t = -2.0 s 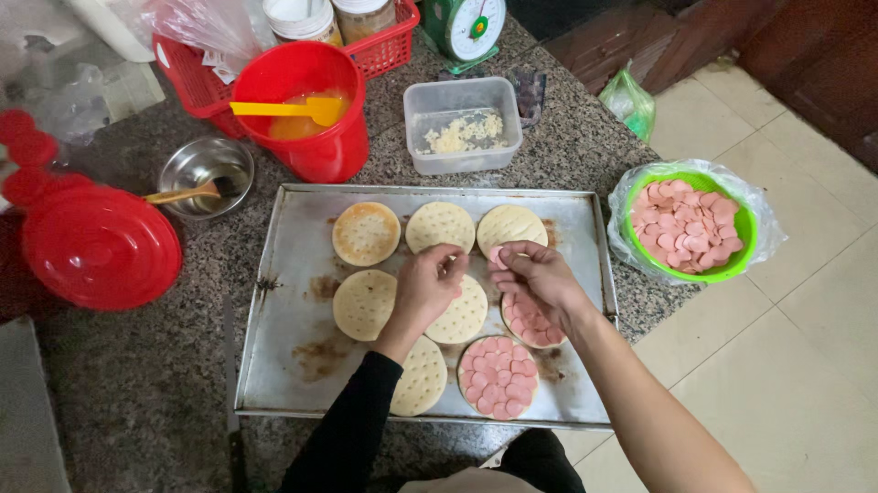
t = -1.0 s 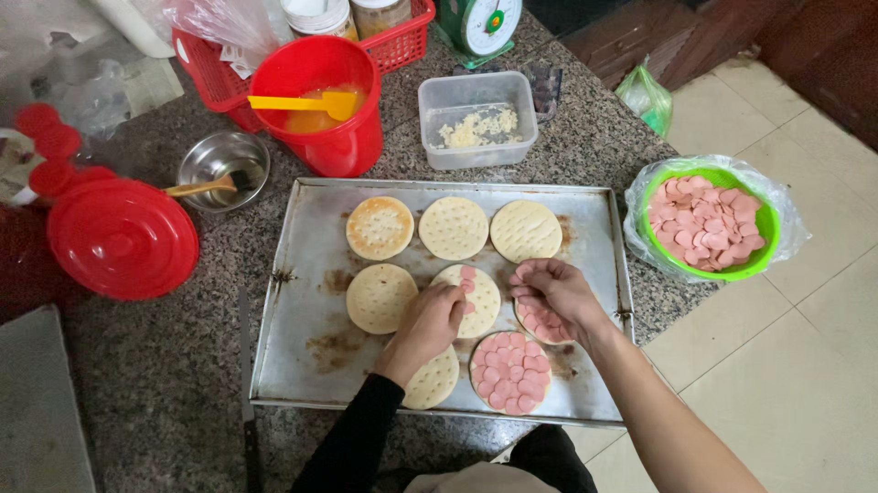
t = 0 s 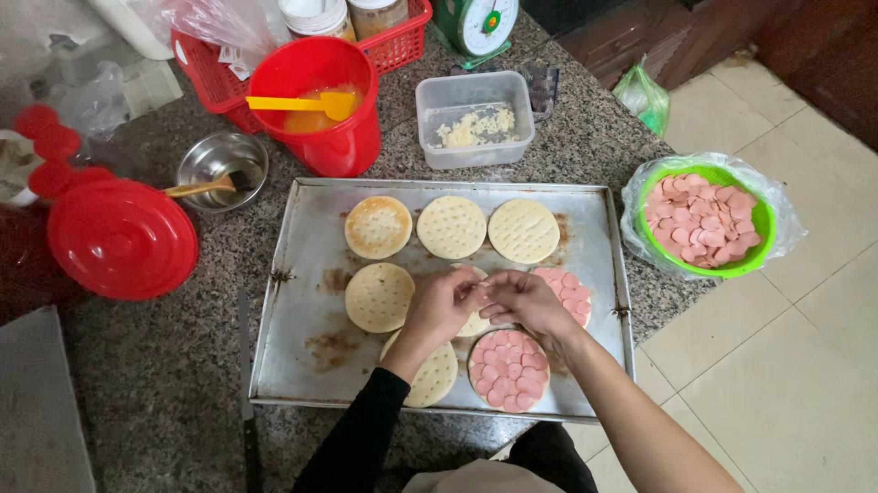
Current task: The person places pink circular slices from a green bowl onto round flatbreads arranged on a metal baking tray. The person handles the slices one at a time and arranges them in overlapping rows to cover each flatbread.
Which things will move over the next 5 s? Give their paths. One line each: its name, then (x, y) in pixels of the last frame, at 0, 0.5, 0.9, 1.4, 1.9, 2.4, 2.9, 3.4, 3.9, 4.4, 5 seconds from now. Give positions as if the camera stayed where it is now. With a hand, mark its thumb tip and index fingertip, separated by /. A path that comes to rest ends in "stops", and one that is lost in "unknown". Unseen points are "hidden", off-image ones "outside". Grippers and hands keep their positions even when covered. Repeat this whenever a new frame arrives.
handful of pink sausage slices: (490, 292) (509, 285) (503, 292) hidden hidden hidden hidden hidden hidden hidden hidden
handful of pink sausage slices: hidden hidden hidden hidden hidden hidden hidden hidden (749, 203) (777, 208) (585, 241)
round pink sausage slice: (479, 292) (465, 311) stops
round pink sausage slice: hidden hidden hidden (480, 300) (462, 323) stops
left hand: (483, 290)/(479, 281) (463, 311)/(460, 310) (459, 311)/(449, 316) (472, 310)/(466, 300) (460, 329)/(456, 327) (453, 333)/(444, 335) (523, 256)/(513, 262) (697, 231)/(682, 227) (698, 226)/(682, 224) (701, 232)/(687, 228) (576, 241)/(573, 232)
right hand: (491, 293)/(485, 290) (515, 281)/(508, 272) (507, 288)/(502, 291) (495, 298)/(482, 300) (512, 283)/(498, 290) (511, 291)/(499, 298) (680, 270)/(666, 268) (754, 238)/(755, 211) (755, 211)/(749, 200) (783, 197)/(765, 191) (593, 230)/(583, 229)

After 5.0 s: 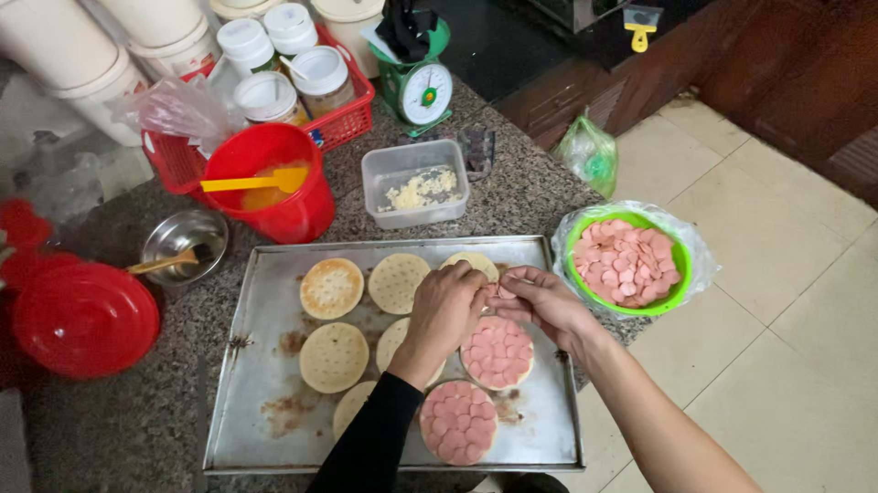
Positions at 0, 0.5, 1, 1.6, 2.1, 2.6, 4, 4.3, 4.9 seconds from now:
handful of pink sausage slices: (503, 290) (449, 316) (447, 322) (425, 312) (402, 321) (429, 322) (410, 314) (429, 317) (425, 324)
round pink sausage slice: (488, 290) (367, 323) (389, 322) hidden hidden (391, 321) stops
round pink sausage slice: hidden hidden hidden hidden (378, 310) (377, 329) hidden (380, 329) (380, 329)
round pink sausage slice: hidden hidden hidden hidden hidden hidden (393, 315) (351, 332) (366, 341)
left hand: (485, 293)/(482, 285) (364, 318)/(358, 324) (379, 316)/(374, 319) (379, 307)/(374, 311) (373, 313)/(367, 314) (371, 327)/(362, 332) (386, 319)/(381, 317) (350, 324)/(347, 331) (365, 338)/(357, 345)
right hand: (509, 279)/(502, 279) (447, 305)/(440, 303) (447, 314)/(441, 309) (436, 298)/(424, 304) (409, 314)/(395, 314) (435, 316)/(430, 319) (423, 307)/(413, 308) (434, 304)/(427, 312) (428, 323)/(420, 320)

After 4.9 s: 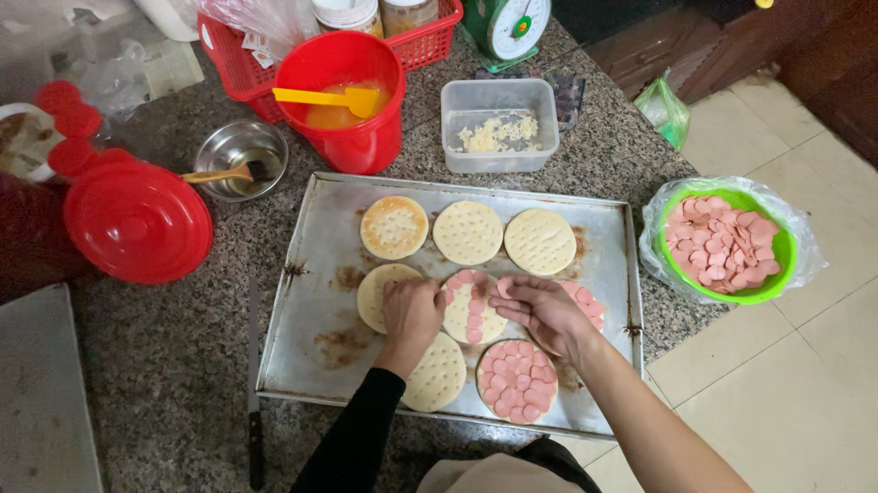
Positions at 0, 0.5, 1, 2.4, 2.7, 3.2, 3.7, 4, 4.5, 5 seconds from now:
handful of pink sausage slices: (508, 288) (480, 295) (495, 297) (481, 308) (495, 313) (493, 320) hidden hidden hidden hidden
round pink sausage slice: hidden (471, 293) (425, 297) (444, 313) stops
left hand: (444, 292)/(435, 298) (475, 293)/(475, 282) (424, 291)/(419, 299) (432, 307)/(423, 319) (450, 327)/(444, 332) (461, 322)/(450, 329) (456, 325)/(450, 326) (466, 341)/(460, 345) (463, 338)/(453, 343) (548, 285)/(534, 289)
right hand: (513, 288)/(502, 282) (487, 296)/(477, 289) (503, 298)/(496, 293) (503, 303)/(481, 299) (508, 305)/(499, 303) (507, 304)/(492, 312) (498, 313)/(481, 320) (525, 299)/(507, 304) (531, 304)/(513, 309) (672, 292)/(653, 289)

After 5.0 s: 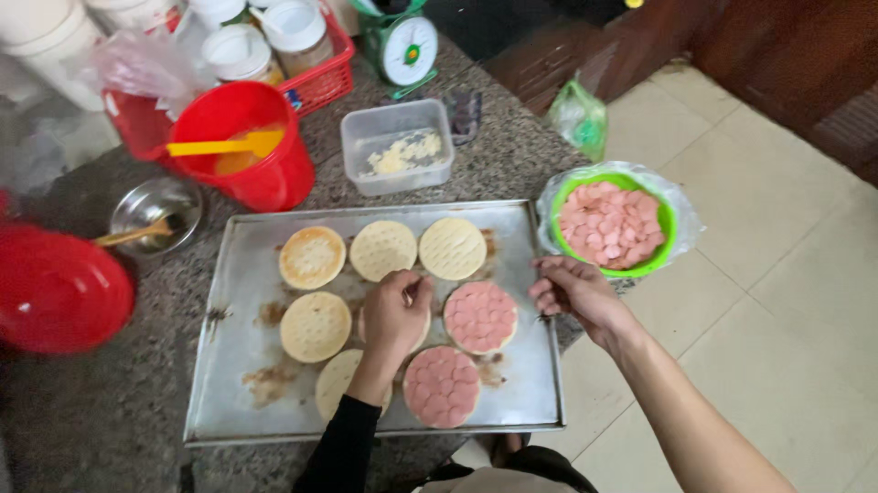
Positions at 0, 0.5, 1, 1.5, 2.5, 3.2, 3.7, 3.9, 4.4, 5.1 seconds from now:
handful of pink sausage slices: hidden hidden (650, 210) (659, 214) (426, 282) (427, 297) (420, 306) (403, 300) (418, 306) (412, 314)
left hand: (429, 280)/(420, 286) (591, 239)/(582, 235) (605, 235)/(597, 230) (608, 237)/(597, 232) (408, 271)/(405, 271) (368, 302)/(364, 303) (368, 298)/(358, 301) (377, 295)/(378, 295) (345, 302)/(340, 305) (365, 310)/(356, 313)
right hand: (549, 268)/(536, 268) (646, 229)/(646, 208) (655, 214)/(656, 204) (661, 198)/(643, 196) (429, 273)/(419, 273) (428, 286)/(421, 286) (423, 293)/(414, 293) (411, 291)/(402, 289) (417, 297)/(410, 294) (416, 297)/(407, 301)

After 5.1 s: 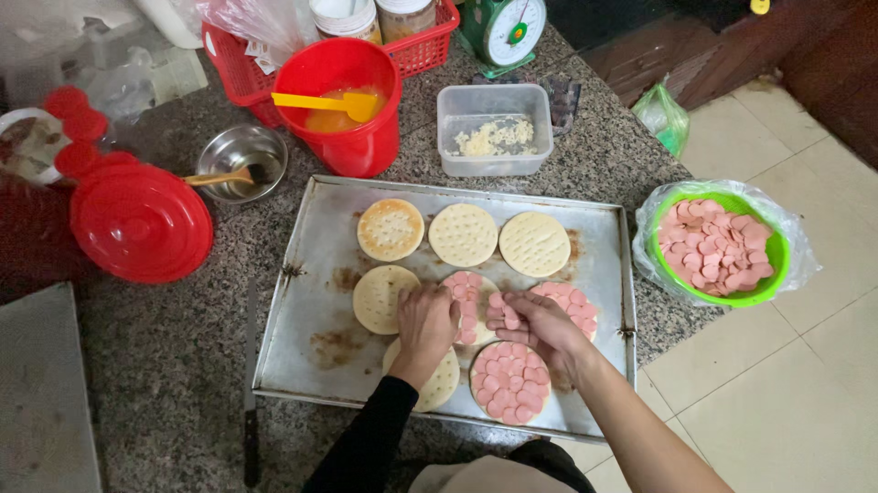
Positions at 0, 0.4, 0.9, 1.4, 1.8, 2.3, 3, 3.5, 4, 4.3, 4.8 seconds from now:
handful of pink sausage slices: (503, 314) (482, 312) (502, 307) (497, 306) (484, 308) (493, 297) (491, 307) (490, 300) (509, 293) (511, 292) (522, 299)
left hand: (457, 302)/(447, 303) (470, 294)/(467, 291) (458, 328)/(450, 328) (453, 310)/(446, 316) (473, 298)/(470, 294) (440, 282)/(428, 289) (448, 288)/(440, 293) (433, 286)/(427, 289) (443, 305)/(435, 309) (464, 291)/(460, 296) (508, 278)/(497, 279)
right hand: (511, 297)/(499, 299) (488, 297)/(474, 294) (506, 299)/(498, 291) (507, 291)/(492, 294) (485, 288)/(476, 290) (505, 280)/(492, 282) (501, 287)/(488, 289) (497, 289)/(484, 287) (508, 295)/(509, 283) (511, 291)/(514, 280) (533, 294)/(525, 286)

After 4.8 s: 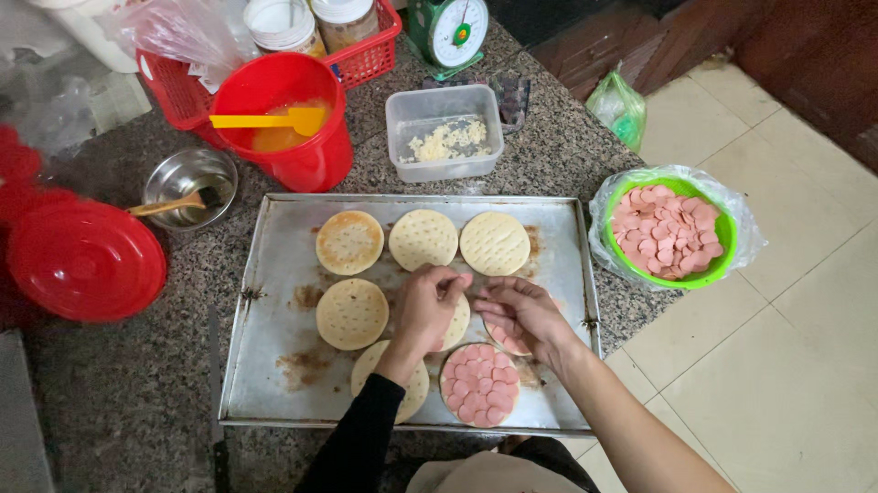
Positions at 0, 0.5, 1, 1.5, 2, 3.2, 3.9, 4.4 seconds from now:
handful of pink sausage slices: (487, 297) (506, 292) (503, 288) hidden hidden hidden hidden hidden
handful of pink sausage slices: hidden hidden hidden hidden hidden hidden (686, 210) (694, 230)
left hand: (469, 279)/(459, 281) (455, 283)/(445, 286) (454, 279)/(442, 278) (459, 277)/(450, 282) (459, 294)/(460, 302) (655, 258)/(643, 257) (649, 246)/(639, 247) (658, 239)/(649, 236)
right hand: (497, 292)/(490, 284) (515, 286)/(507, 283) (504, 289)/(499, 285) (493, 290)/(486, 282) (518, 279)/(505, 283) (716, 247)/(718, 214) (678, 221)/(686, 216) (692, 226)/(678, 218)

